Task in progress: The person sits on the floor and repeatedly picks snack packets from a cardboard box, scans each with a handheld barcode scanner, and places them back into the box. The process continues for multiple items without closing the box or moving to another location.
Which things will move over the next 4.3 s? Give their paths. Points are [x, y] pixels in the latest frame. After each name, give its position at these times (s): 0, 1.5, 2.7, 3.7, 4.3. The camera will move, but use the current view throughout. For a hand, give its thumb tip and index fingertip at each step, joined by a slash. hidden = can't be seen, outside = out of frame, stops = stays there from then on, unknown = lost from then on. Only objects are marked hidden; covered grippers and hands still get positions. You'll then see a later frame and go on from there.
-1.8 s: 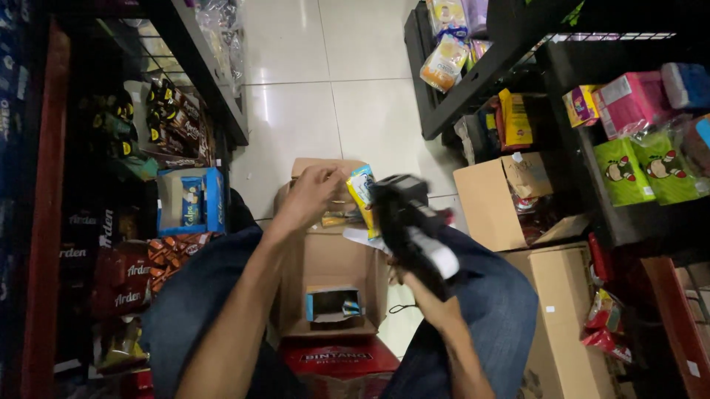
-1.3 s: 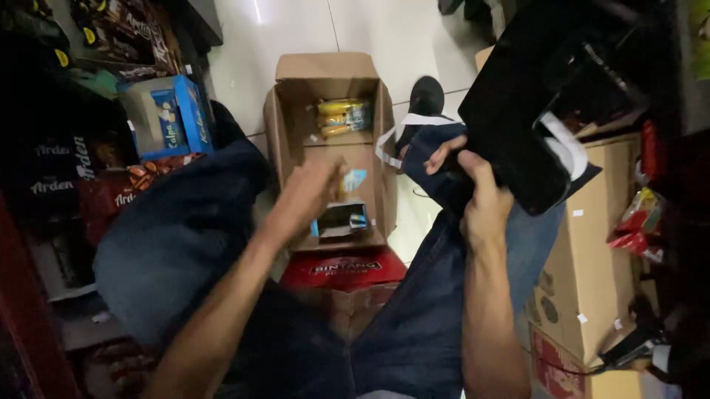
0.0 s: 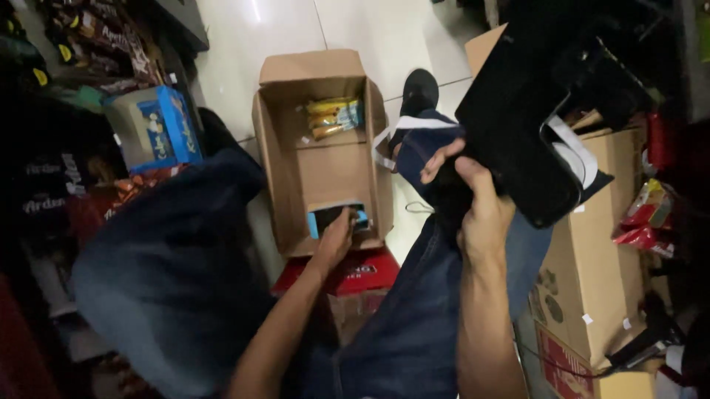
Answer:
black handheld label gun: [538, 116] [580, 188] [401, 159] [440, 144] [463, 146]
yellow and blue snack packet: [333, 120] [325, 107] [208, 77] [235, 202] [339, 238]
left hand: [348, 232]/[350, 217] [354, 128]/[355, 122] [316, 86]/[327, 89] [309, 131]/[312, 135] [326, 226]/[327, 229]
right hand: [460, 167]/[443, 156] [482, 233]/[463, 235] [394, 208]/[425, 189] [404, 191]/[400, 197] [410, 181]/[397, 189]

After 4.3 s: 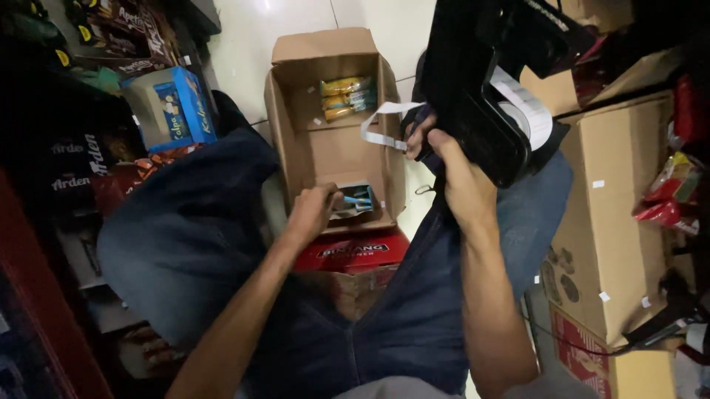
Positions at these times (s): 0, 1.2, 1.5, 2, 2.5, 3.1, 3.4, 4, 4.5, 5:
black handheld label gun: [488, 89] [511, 88] [512, 84] [511, 79] [574, 80] [606, 167] [588, 109] [432, 112] [416, 128] [400, 136]
yellow and blue snack packet: [346, 100] [346, 100] [346, 100] [346, 100] [346, 100] [346, 100] [369, 88] [335, 41] [334, 40] [330, 47]
left hand: [337, 197]/[339, 200] [344, 217]/[348, 213] [339, 207]/[344, 199] [345, 211]/[348, 205] [361, 116]/[360, 112] [365, 122]/[366, 111] [359, 99]/[363, 79] [324, 14]/[324, 26] [324, 26]/[342, 44] [321, 38]/[334, 61]
right hand: [426, 132]/[411, 143] [446, 129]/[437, 127] [447, 125]/[437, 123] [447, 123]/[438, 122] [482, 137]/[464, 125] [485, 216]/[467, 231] [486, 163]/[471, 155] [413, 162]/[421, 138] [399, 177]/[411, 160] [373, 179]/[385, 166]

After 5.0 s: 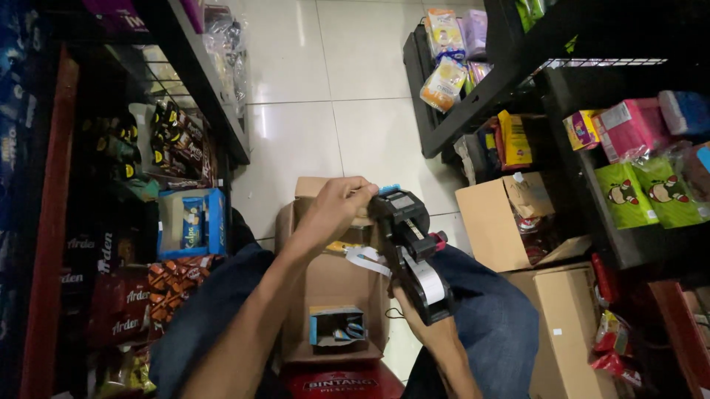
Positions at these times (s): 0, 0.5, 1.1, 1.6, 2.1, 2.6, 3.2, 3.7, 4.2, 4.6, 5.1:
black handheld label gun: [410, 255] [452, 234] [472, 236] [481, 239] [480, 241] [484, 242] [504, 235] [533, 282] [535, 265] [446, 231] [401, 248]
small blue display carton: [337, 327] [337, 327] [337, 327] [327, 311] [325, 314] [325, 316] [331, 315] stops
yellow and blue snack packet: [383, 196] [354, 238] [342, 308] [337, 311] hidden hidden hidden hidden hidden hidden hidden
yellow and blue snack packet: [342, 247] [342, 247] [342, 247] [342, 247] [342, 247] [342, 247] [342, 247] [328, 249] [331, 244] [347, 192] [363, 187]
left hand: [373, 189]/[376, 202] [346, 230]/[343, 233] [337, 302]/[335, 304] [331, 319]/[338, 304] [323, 320]/[328, 314] [322, 322]/[324, 320] [351, 258]/[351, 256] [347, 255]/[350, 245] [343, 246]/[347, 237] [346, 181]/[338, 185] [354, 188]/[359, 187]
right hand: [390, 288]/[397, 278] [418, 262]/[415, 273] [426, 259]/[415, 261] [438, 260]/[430, 259] [440, 261]/[431, 258] [442, 263]/[434, 260] [456, 264]/[444, 259] [516, 311]/[496, 281] [489, 286]/[473, 272] [422, 260]/[440, 245] [390, 284]/[395, 272]

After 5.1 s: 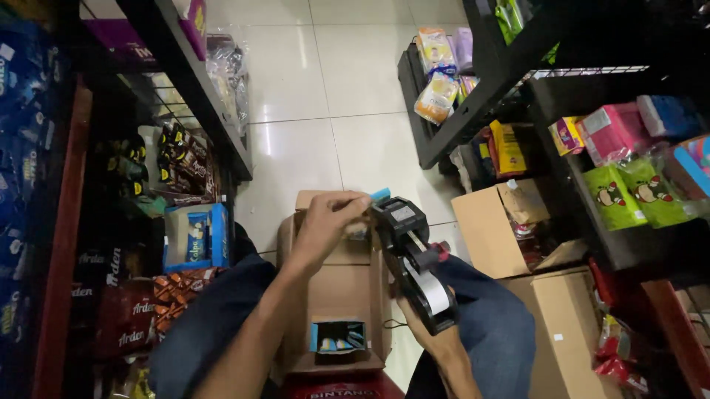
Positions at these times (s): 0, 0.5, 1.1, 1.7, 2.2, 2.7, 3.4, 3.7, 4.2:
black handheld label gun: [413, 262] [404, 263] [451, 249] [471, 247] [475, 249] [483, 250] [480, 245] [485, 241] [513, 276]
small blue display carton: [338, 336] [338, 336] [338, 336] [338, 336] [334, 324] [329, 323] [325, 321] [328, 331] [328, 331]
yellow and blue snack packet: [376, 201] [370, 204] [366, 239] [350, 310] [346, 323] [340, 324] hidden hidden hidden
left hand: [367, 201]/[372, 201] [362, 199]/[366, 205] [357, 224]/[355, 223] [344, 302]/[342, 302] [344, 323]/[341, 323] [338, 329]/[335, 329] [324, 336]/[326, 327] [334, 322]/[332, 322] [347, 248]/[349, 232]
right hand: [402, 298]/[407, 287] [392, 297]/[391, 307] [404, 267]/[411, 267] [429, 265]/[421, 264] [436, 264]/[426, 264] [441, 267]/[432, 265] [442, 266]/[433, 263] [443, 265]/[434, 263] [453, 313]/[442, 297]

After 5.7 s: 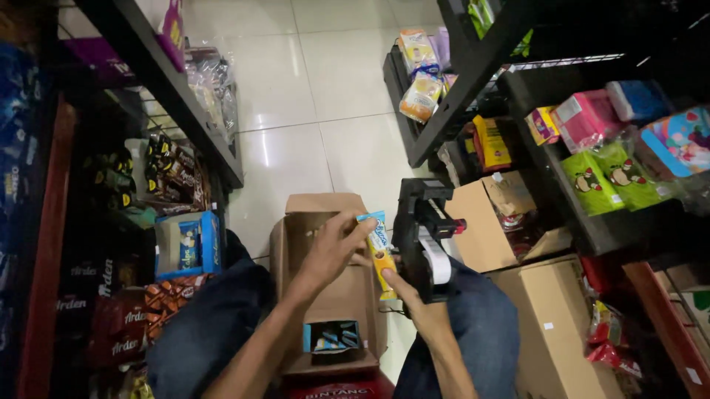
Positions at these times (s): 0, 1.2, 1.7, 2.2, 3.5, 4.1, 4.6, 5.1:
black handheld label gun: [425, 241] [381, 272] [402, 271] [419, 240] [456, 239] [474, 230] [524, 293] [525, 327]
yellow and blue snack packet: [379, 254] [306, 247] [318, 249] [408, 301] [355, 317] hidden hidden hidden
left hand: [373, 228]/[371, 229] [338, 217]/[347, 230] [329, 214]/[324, 231] [373, 268]/[365, 281] [326, 330]/[329, 324] [330, 306]/[332, 297] [346, 250]/[349, 246] [341, 255]/[347, 246]
right hand: [388, 276]/[393, 261] [374, 311]/[381, 305] [396, 313]/[403, 289] [380, 273]/[389, 264] [417, 255]/[415, 252] [428, 244]/[419, 247] [438, 334]/[431, 324] [427, 362]/[422, 355]

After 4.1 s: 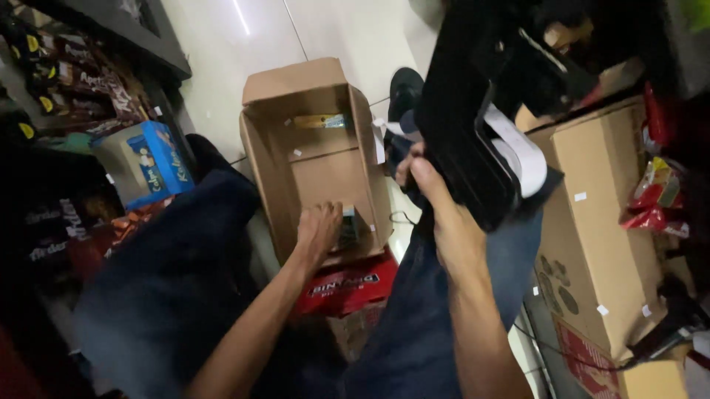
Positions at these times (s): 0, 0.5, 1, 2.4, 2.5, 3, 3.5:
black handheld label gun: [494, 122] [571, 188] [565, 213] [379, 193] [379, 193] [433, 173] [425, 158]
yellow and blue snack packet: [319, 121] [328, 130] [320, 141] [269, 160] [273, 153] [298, 186] [345, 256]
left hand: [334, 216]/[335, 207] [346, 149]/[349, 142] [341, 155]/[347, 143] [283, 125]/[308, 137] [283, 121]/[310, 134] [292, 132]/[305, 141] [353, 211]/[350, 205]
right hand: [415, 159]/[407, 159] [450, 250]/[441, 237] [446, 259]/[440, 253] [362, 243]/[375, 219] [358, 244]/[374, 220] [358, 210]/[393, 184] [365, 197]/[393, 169]

